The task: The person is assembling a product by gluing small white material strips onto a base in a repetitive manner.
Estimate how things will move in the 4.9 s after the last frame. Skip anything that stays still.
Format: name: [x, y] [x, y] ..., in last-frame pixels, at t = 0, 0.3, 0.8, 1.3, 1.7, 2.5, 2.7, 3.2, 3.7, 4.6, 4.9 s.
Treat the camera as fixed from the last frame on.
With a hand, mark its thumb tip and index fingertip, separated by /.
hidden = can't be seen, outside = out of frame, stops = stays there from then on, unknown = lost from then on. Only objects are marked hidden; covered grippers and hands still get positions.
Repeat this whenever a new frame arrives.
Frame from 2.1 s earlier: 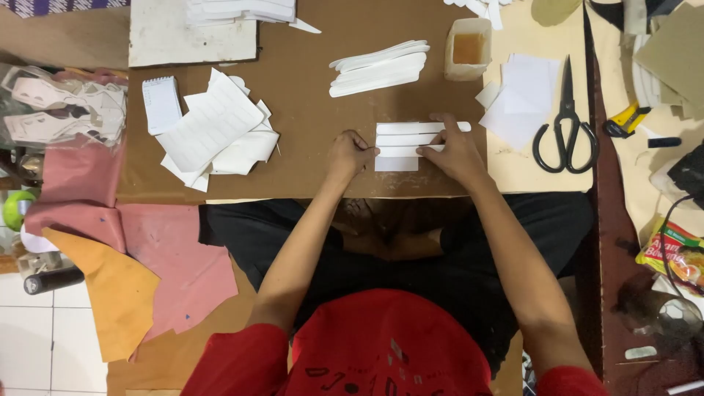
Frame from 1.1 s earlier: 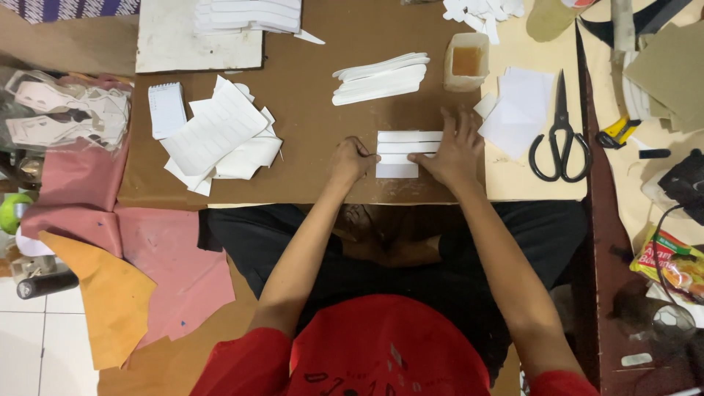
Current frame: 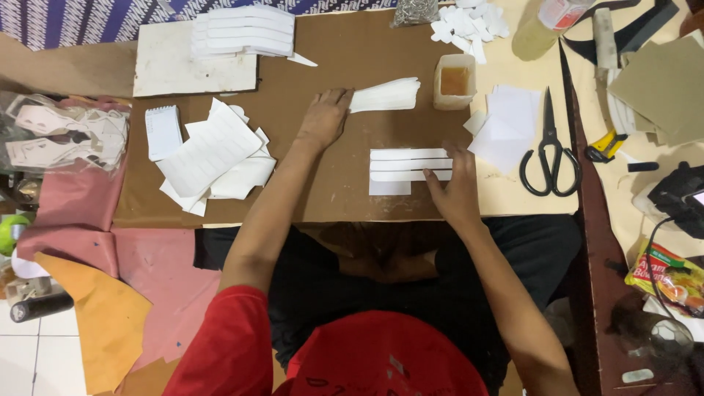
narrow white strip: hidden hidden hidden [377, 101] [400, 165] [401, 193] [400, 188] stops
left hand: [347, 111]/[351, 91] [356, 104]/[352, 83] [360, 104]/[359, 92] [356, 99]/[357, 100] [403, 170]/[399, 163] [372, 192]/[371, 190] [372, 188]/[366, 188] [373, 187]/[364, 188] [362, 184]/[356, 187] stops
right hand: [427, 170]/[444, 146] [427, 171]/[443, 147] [428, 172]/[444, 152] [432, 171]/[446, 149] [412, 152]/[443, 123] [407, 194]/[402, 170] [410, 189]/[413, 165] [407, 188]/[414, 166] [407, 187]/[412, 164] [406, 188]/[415, 166] [405, 187]/[419, 161]

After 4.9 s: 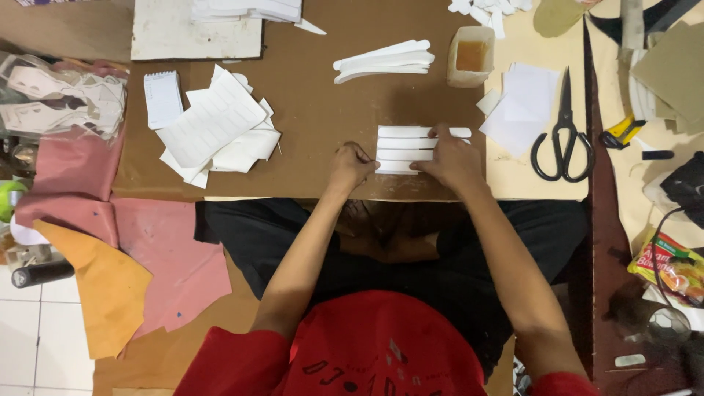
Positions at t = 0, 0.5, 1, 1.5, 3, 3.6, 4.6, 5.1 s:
white strip assembly on square backing: [418, 147] [418, 147] [418, 147] [439, 156] [421, 116] [391, 141] [386, 141] [383, 139]
narrow white strip: [407, 166] [408, 167] [412, 164] [424, 164] [392, 115] [373, 141] [372, 138] [372, 133]
left hand: [373, 167]/[367, 166] [373, 166]/[367, 164] [367, 149]/[367, 151] [389, 144]/[374, 143] [385, 145]/[389, 131] [372, 180]/[354, 153] [382, 151]/[377, 120] [385, 156]/[394, 123]
right hand: [416, 166]/[432, 141] [407, 162]/[443, 114] [414, 160]/[447, 114] [429, 166]/[453, 133] [441, 187]/[456, 161] [392, 174]/[412, 152] [394, 159]/[395, 125] [404, 144]/[398, 116]

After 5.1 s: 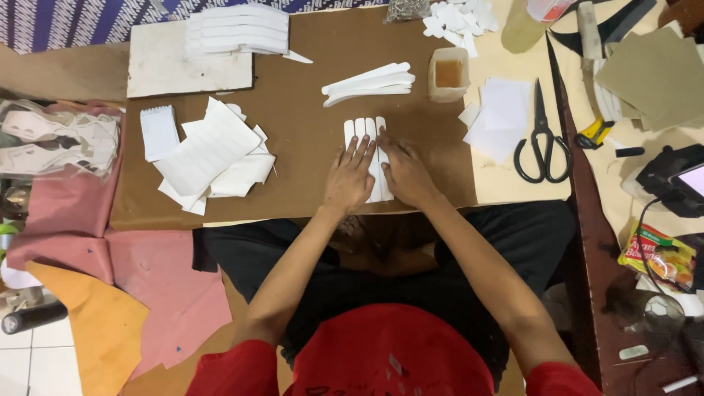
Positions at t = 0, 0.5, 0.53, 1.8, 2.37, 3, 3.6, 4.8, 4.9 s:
thin white square patch: hidden hidden hidden [410, 154] [418, 168] [425, 157] stops
left hand: [368, 176]/[375, 144] [395, 155]/[383, 126] [395, 154]/[383, 126] [407, 147]/[408, 151] [416, 167]/[400, 141] [420, 161]/[422, 129] [433, 177]/[423, 140] [444, 212]/[430, 178] [443, 214]/[431, 179]
right hand: [386, 163]/[378, 138] [423, 164]/[434, 131] [430, 162]/[441, 130] [412, 180]/[446, 128] [425, 81]/[444, 70] [452, 78]/[459, 81] [458, 81]/[464, 85] [422, 149]/[410, 140] [419, 155]/[406, 141]

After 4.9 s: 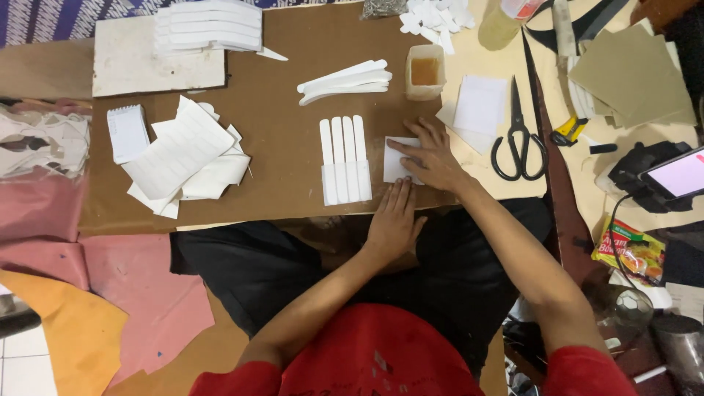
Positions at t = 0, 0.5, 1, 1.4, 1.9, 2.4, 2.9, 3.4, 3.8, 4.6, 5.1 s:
left hand: [426, 219]/[414, 184] [415, 223]/[417, 183] [416, 225]/[417, 187] [420, 229]/[423, 199] [410, 226]/[425, 201] [407, 225]/[427, 199] [408, 224]/[426, 199] [408, 225]/[426, 198] [409, 228]/[425, 199] [414, 230]/[422, 198] [404, 226]/[424, 197]
right hand: [402, 159]/[389, 145] [406, 161]/[391, 150] [408, 161]/[394, 157] [409, 177]/[394, 166] [409, 189]/[390, 178] [401, 165]/[390, 150] [408, 176]/[393, 165] [431, 151]/[413, 153] [431, 126]/[426, 105] [437, 88]/[438, 88] [425, 152]/[422, 153]

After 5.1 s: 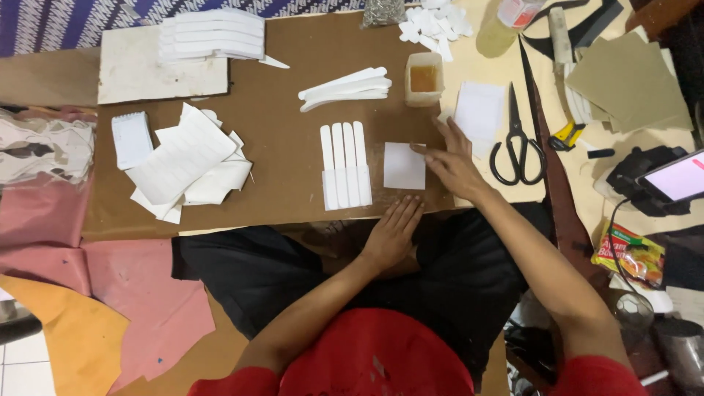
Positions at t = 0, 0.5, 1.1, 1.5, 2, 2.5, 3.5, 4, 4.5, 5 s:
left hand: [404, 231]/[424, 202] [405, 231]/[425, 204] [405, 230]/[425, 204] [410, 221]/[413, 198] [405, 217]/[406, 189] [406, 227]/[411, 200] [404, 235]/[415, 209] stops
right hand: [425, 158]/[422, 159] [421, 166]/[411, 149] [426, 163]/[415, 146] [430, 189]/[419, 175] [423, 171]/[414, 151] [430, 194]/[420, 181] [421, 192]/[419, 169] [407, 195]/[405, 170] [405, 211]/[406, 183] [405, 194]/[405, 176]

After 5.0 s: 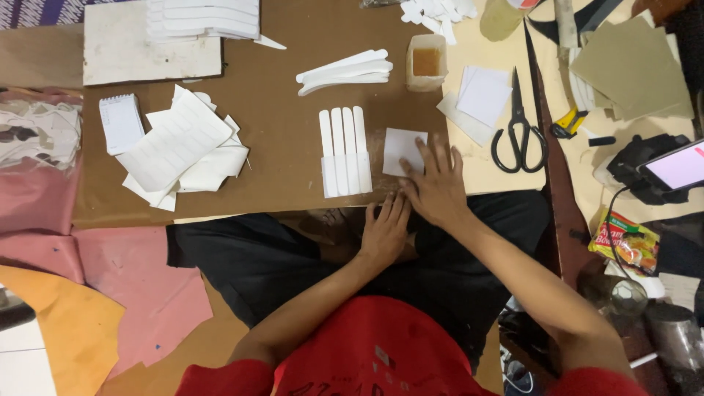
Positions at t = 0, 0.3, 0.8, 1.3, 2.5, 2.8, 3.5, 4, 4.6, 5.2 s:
thin white square patch: [405, 153] [405, 153] [405, 153] [405, 153] [405, 156] [406, 156] [406, 156] [406, 156] [408, 155] [388, 139]
left hand: [401, 220]/[410, 196] [402, 220]/[412, 196] [402, 220]/[413, 195] [402, 219]/[411, 196] [404, 223]/[404, 216] [404, 221]/[405, 212] [407, 211]/[407, 205] [378, 160]/[374, 161] [391, 153]/[383, 159] [356, 145]/[356, 144]
right hand: [402, 180]/[402, 162] [396, 167]/[397, 149] [398, 157]/[398, 140] [423, 158]/[423, 139] [406, 189]/[393, 173] [422, 196]/[413, 178] [417, 199]/[422, 176] [440, 186]/[446, 173] [408, 181]/[414, 161] [415, 151]/[430, 122]

